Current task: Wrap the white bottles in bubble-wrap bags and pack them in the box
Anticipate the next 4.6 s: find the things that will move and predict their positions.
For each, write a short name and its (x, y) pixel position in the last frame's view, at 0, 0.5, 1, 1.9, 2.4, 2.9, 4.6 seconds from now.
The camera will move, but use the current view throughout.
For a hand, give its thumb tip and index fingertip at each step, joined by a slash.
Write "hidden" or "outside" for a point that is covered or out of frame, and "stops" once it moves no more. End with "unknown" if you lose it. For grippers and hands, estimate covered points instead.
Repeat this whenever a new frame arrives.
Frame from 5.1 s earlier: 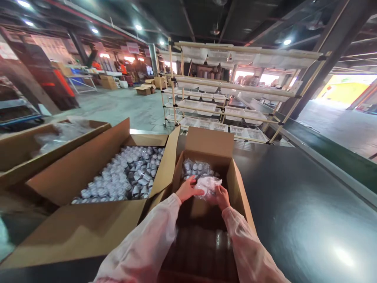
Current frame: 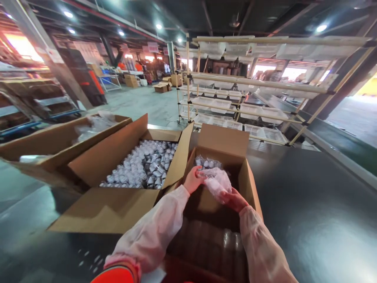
bubble-wrap bag with white bottle: (216, 182) (213, 184) (210, 190) (213, 205) (213, 207) (208, 205) (217, 186)
left hand: (209, 177)/(204, 167) (208, 182)/(207, 184) (211, 184)/(210, 185) (211, 201)/(209, 204) (212, 214)/(212, 215) unknown

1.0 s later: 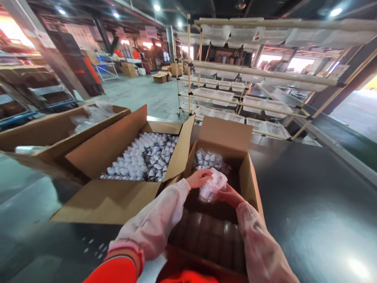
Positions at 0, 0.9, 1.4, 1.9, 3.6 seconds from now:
bubble-wrap bag with white bottle: (213, 185) (216, 200) (215, 202) (211, 199) (221, 180)
left hand: (213, 178)/(213, 179) (213, 195)/(210, 198) (213, 207)/(214, 208) unknown
right hand: (216, 191)/(215, 181) (215, 187)/(218, 189) (213, 193)/(218, 193) (218, 185)/(221, 187) (219, 190)/(223, 183)

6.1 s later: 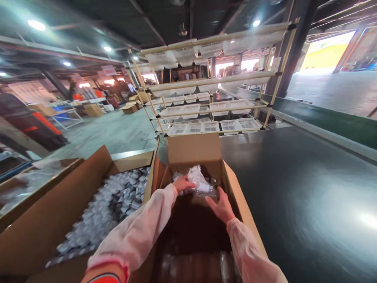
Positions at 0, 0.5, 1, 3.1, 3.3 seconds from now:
right hand: (208, 198)/(217, 187) (198, 214)/(200, 205) (196, 215)/(199, 203) (204, 228)/(202, 217) (205, 228)/(204, 218)

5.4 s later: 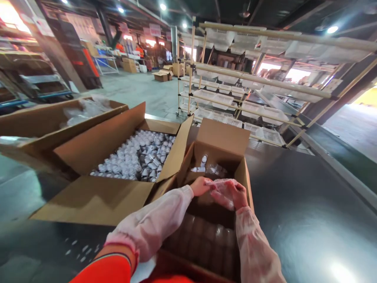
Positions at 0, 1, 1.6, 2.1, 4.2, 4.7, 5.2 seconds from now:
bubble-wrap bag with white bottle: (223, 192) (214, 173) (215, 174) (215, 178) hidden hidden hidden
bubble-wrap bag with white bottle: (217, 170) (217, 170) (217, 170) (217, 170) (217, 170) (220, 177) (216, 185)
left hand: (215, 190)/(214, 190) (211, 177)/(209, 179) (216, 189)/(214, 182) (219, 189)/(216, 189) unknown
right hand: (226, 181)/(225, 186) (219, 185)/(222, 184) (232, 178)/(233, 181) (228, 180)/(229, 180) (212, 209)/(212, 203) (218, 203)/(219, 200) (231, 177)/(224, 178)

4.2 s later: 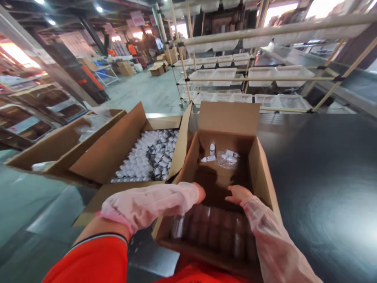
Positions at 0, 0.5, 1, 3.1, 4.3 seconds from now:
bubble-wrap bag with white bottle: (227, 160) (232, 163) (223, 176) (220, 180) (188, 250)
right hand: (226, 198)/(226, 192) (232, 191)/(233, 188) (242, 163)/(234, 164) (225, 174)/(225, 175) outside/(203, 243)

